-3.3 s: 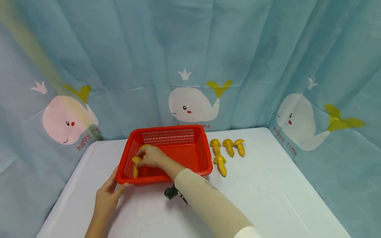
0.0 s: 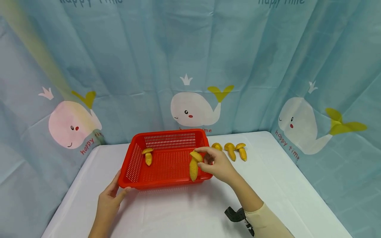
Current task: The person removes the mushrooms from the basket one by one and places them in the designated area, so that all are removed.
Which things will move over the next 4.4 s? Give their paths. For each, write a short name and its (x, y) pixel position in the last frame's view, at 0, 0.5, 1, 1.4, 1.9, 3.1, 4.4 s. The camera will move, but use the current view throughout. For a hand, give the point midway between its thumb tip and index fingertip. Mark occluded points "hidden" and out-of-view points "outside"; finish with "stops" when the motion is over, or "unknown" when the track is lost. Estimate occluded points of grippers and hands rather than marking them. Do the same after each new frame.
yellow toy mushroom: (194, 165) (205, 167) (213, 166) (221, 161) (234, 158) (236, 168) (237, 168)
right hand: (193, 159) (204, 161) (212, 160) (221, 156) (233, 153) (233, 163) (237, 163)

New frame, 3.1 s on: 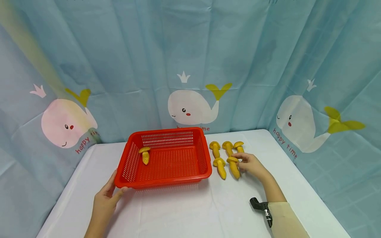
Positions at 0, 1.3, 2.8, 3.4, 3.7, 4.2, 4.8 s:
right hand: (231, 162) (235, 162) (235, 154) (221, 156) (211, 158) (188, 138) (154, 124)

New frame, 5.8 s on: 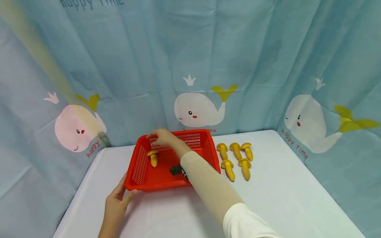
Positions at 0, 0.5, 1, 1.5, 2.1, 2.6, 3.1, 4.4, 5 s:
yellow toy mushroom: (154, 158) (154, 158) (154, 158) (154, 162) (154, 162) (152, 157) (148, 152) (161, 149) (178, 151)
right hand: (144, 142) (147, 150) (147, 154) (148, 157) (147, 157) (145, 151) (142, 145) (155, 142) (173, 143)

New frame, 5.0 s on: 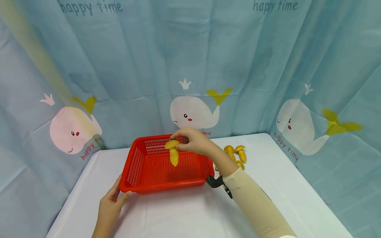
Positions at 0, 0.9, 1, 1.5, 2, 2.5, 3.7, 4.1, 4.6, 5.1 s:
yellow toy mushroom: (173, 152) (201, 158) (204, 159) (215, 163) (224, 167) (232, 165) (248, 161) (251, 163) (252, 167) (252, 169)
right hand: (169, 145) (199, 150) (201, 151) (213, 156) (223, 161) (231, 158) (247, 156) (250, 158) (250, 162) (251, 164)

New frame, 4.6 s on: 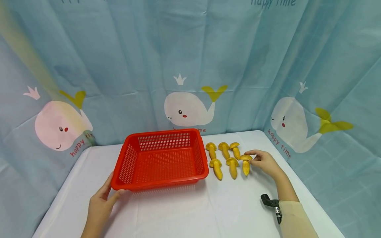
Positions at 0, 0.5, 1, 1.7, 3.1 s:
right hand: (245, 159) (245, 161) (244, 161) (244, 163) (247, 151)

